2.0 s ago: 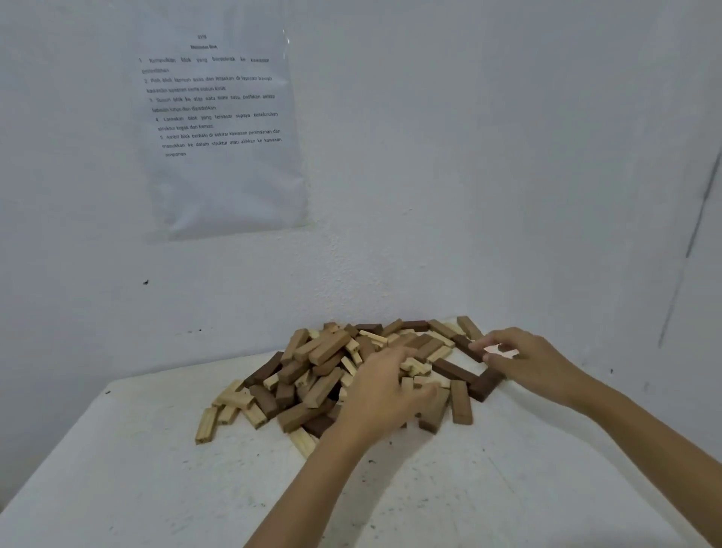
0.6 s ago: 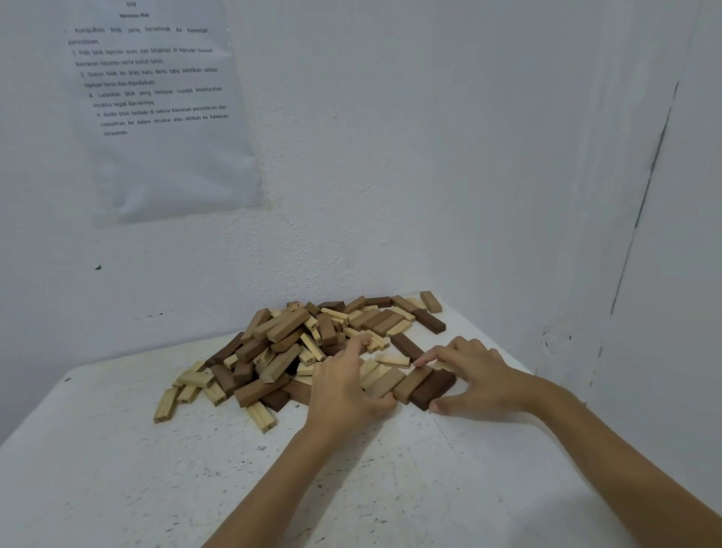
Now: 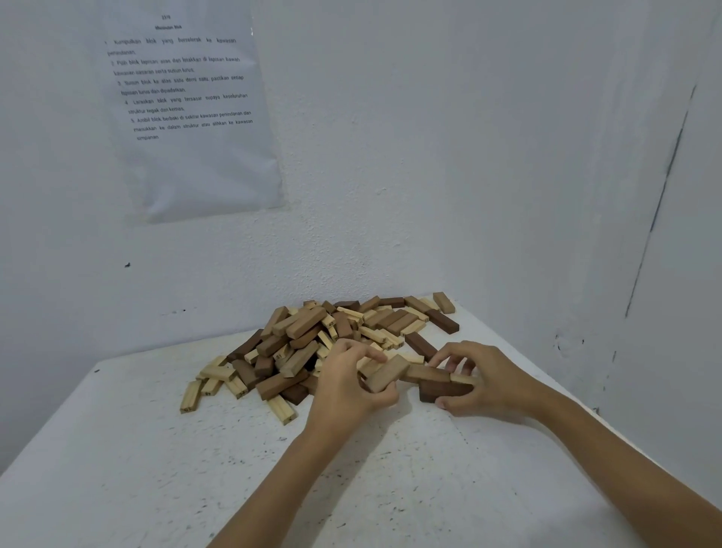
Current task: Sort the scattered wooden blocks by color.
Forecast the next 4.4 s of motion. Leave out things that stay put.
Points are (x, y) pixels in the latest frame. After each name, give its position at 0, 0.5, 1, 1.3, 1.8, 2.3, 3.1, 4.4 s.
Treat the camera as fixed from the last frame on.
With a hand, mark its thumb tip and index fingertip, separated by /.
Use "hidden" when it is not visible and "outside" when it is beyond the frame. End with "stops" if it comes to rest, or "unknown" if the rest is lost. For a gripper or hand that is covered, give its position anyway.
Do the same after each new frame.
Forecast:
handful of light wooden blocks: (381, 372) (301, 339) (277, 302) (281, 316) (296, 325) hidden hidden hidden
handful of brown wooden blocks: (438, 382) (404, 357) (320, 289) (307, 303) stops
left hand: (396, 383)/(388, 361) (314, 352)/(307, 330) (293, 310)/(273, 286) (300, 314)/(285, 290) (281, 299)/(277, 281) (371, 296)/(372, 279) (415, 319)/(397, 300) (427, 330)/(413, 314)
right hand: (434, 406)/(427, 372) (403, 371)/(398, 350) (312, 294)/(316, 279) (310, 298)/(303, 292) (323, 284)/(311, 270) (451, 286)/(437, 274) (407, 308)/(408, 292) (420, 317)/(422, 297)

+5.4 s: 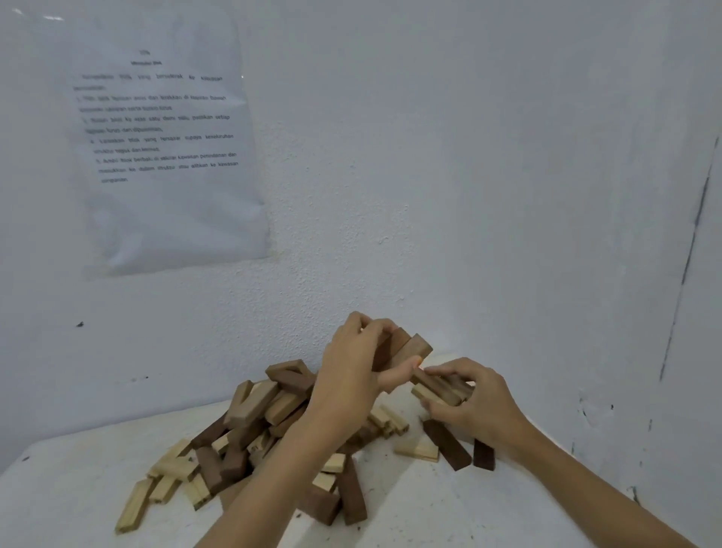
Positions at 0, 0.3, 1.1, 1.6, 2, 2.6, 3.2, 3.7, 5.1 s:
handful of brown wooden blocks: (400, 350) (277, 355) (253, 394) hidden hidden hidden hidden hidden hidden
handful of tan and light wooden blocks: (441, 388) (334, 342) (277, 387) hidden hidden hidden hidden hidden hidden
handful of dark and light wooden blocks: hidden hidden (374, 375) (374, 375) (388, 369) (394, 371) (415, 384) (449, 414) outside
handful of dark and light wooden blocks: hidden hidden (441, 437) (441, 437) (432, 412) (437, 398) (467, 405) (486, 430) outside
left hand: (416, 357)/(399, 327) (293, 356)/(283, 338) (241, 368)/(256, 352) (315, 373)/(320, 352) (390, 377)/(391, 350) (398, 388)/(396, 352) (423, 398)/(421, 367) (459, 432)/(459, 394) outside/(444, 520)
right hand: (421, 408)/(425, 378) (329, 352)/(333, 340) (275, 358)/(270, 348) (412, 391)/(397, 373) (447, 420)/(425, 398) (429, 400)/(420, 384) (474, 417)/(456, 389) (502, 439)/(476, 411) outside

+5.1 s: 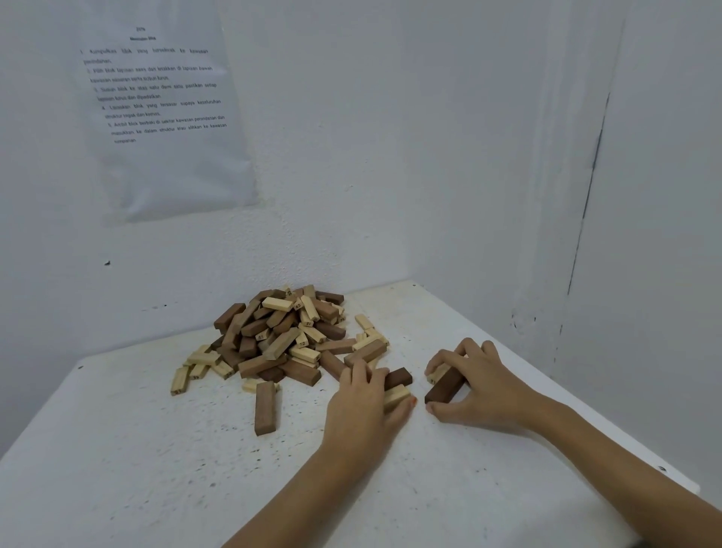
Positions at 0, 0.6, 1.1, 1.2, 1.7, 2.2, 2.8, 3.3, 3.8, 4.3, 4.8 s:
handful of dark and light wooden blocks: (395, 386) (393, 385) (385, 386) (386, 386) (373, 374) (282, 316) (269, 282) (261, 297) (261, 297) (261, 297) hidden
handful of dark and light wooden blocks: (443, 383) (423, 359) (439, 346) (449, 360) (437, 378) (367, 323) (286, 289) (280, 290) (280, 290) (280, 290) hidden
medium brown wooden block: (265, 408) (265, 408) (265, 408) (265, 408) (265, 408) (265, 408) (265, 408) (265, 408) (269, 401) (282, 373) (292, 356)
left hand: (416, 389)/(392, 360) (412, 392)/(402, 355) (403, 397)/(396, 361) (404, 398)/(398, 359) (386, 382)/(384, 348) (297, 319)/(282, 291) (263, 279)/(270, 276) (182, 284)/(184, 282) (208, 326)/(198, 313) (229, 316)/(223, 312) (246, 319)/(225, 312)
right hand: (425, 404)/(426, 373) (413, 365)/(407, 337) (437, 354)/(433, 341) (443, 361)/(440, 348) (424, 390)/(410, 372) (358, 333)/(347, 321) (285, 281)/(274, 287) (270, 316)/(282, 271) (237, 400)/(261, 340) (252, 384)/(269, 323) (265, 374)/(273, 318)

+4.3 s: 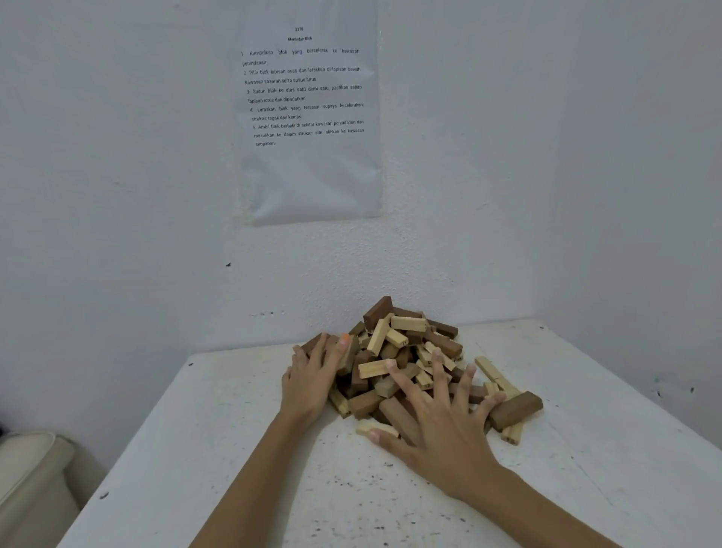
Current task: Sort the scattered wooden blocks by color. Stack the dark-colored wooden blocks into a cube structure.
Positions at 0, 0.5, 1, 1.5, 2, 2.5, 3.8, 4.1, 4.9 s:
dark brown wooden block: hidden (392, 325) (392, 325) (390, 326) (389, 310) (409, 289) (431, 388) (431, 523) outside
dark brown wooden block: hidden hidden hidden hidden hidden (446, 325) (457, 372) (453, 474) outside
dark brown wooden block: hidden hidden hidden (428, 338) (450, 316) (496, 332) (492, 340) (477, 415) (472, 511)
medium brown wooden block: (400, 420) (410, 399) (426, 415) stops
left hand: (344, 340)/(329, 329) (360, 344)/(332, 330) (358, 326)/(347, 317) (401, 328)/(392, 311) (395, 311)/(388, 295) (397, 282)/(399, 269) (409, 351)/(407, 329) (410, 448)/(413, 423) (388, 520)/(385, 485)
right hand: (370, 429)/(391, 357) (380, 417)/(391, 349) (405, 358)/(407, 331) (417, 350)/(427, 325) (455, 305)/(458, 290) (468, 312)/(465, 309) (455, 340)/(459, 333) (433, 420)/(436, 429) (451, 481)/(426, 485)

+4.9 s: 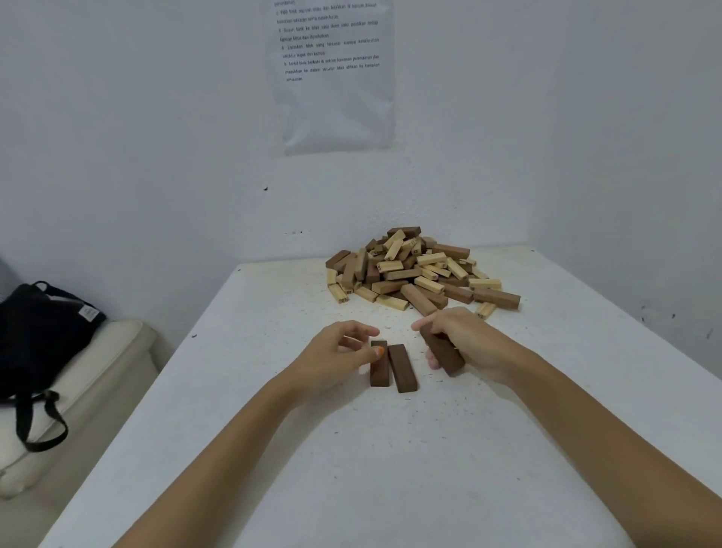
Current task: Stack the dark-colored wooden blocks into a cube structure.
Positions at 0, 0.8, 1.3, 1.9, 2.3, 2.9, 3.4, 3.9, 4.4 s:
dark brown wooden block: (380, 364) (383, 364) (375, 363) (341, 367) (258, 359) (230, 344) stops
dark brown wooden block: (403, 368) (402, 364) (394, 364) (360, 367) (276, 359) (248, 344) stops
dark brown wooden block: (442, 348) (421, 365) (412, 362) (378, 365) (293, 356) (264, 340) stops
left hand: (382, 345)/(383, 330) (398, 386)/(392, 330) (389, 386)/(389, 331) (353, 390)/(358, 335) (266, 384)/(277, 333) (236, 367)/(249, 320) (236, 368)/(246, 309) (233, 367)/(238, 302) (235, 367)/(241, 303)
right hand: (429, 329)/(412, 334) (419, 396)/(399, 338) (401, 388)/(390, 337) (361, 392)/(358, 335) (273, 380)/(280, 326) (246, 361)/(253, 314) stops

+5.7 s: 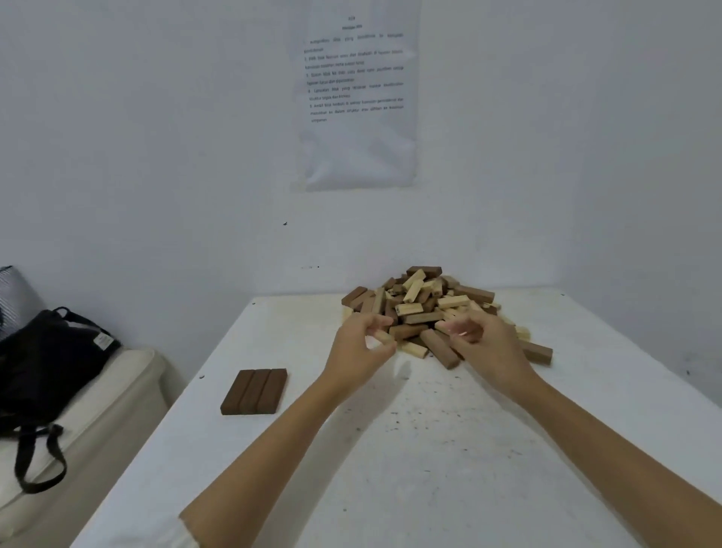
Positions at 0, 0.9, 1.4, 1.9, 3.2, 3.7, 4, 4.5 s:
medium brown wooden block: (406, 331) (395, 315) (397, 298) (392, 298) (403, 423) (403, 431) (403, 432) (409, 440)
medium brown wooden block: hidden hidden hidden (451, 287) (425, 418) (424, 440) (424, 440) (431, 440)
medium brown wooden block: (440, 348) (458, 337) (470, 295) hidden (476, 405) (478, 409) (465, 421) (453, 440)
left hand: (395, 342)/(393, 322) (406, 303)/(409, 290) (389, 276)/(394, 267) (381, 282)/(394, 269) (396, 396)/(404, 391) (390, 396)/(394, 390) (400, 413)/(400, 395) (397, 425)/(404, 410)
right hand: (450, 333)/(443, 326) (463, 324)/(464, 313) (449, 298)/(447, 285) (419, 300)/(431, 260) (435, 437)/(424, 382) (437, 426)/(425, 389) (459, 398)/(437, 388) (437, 414)/(436, 394)

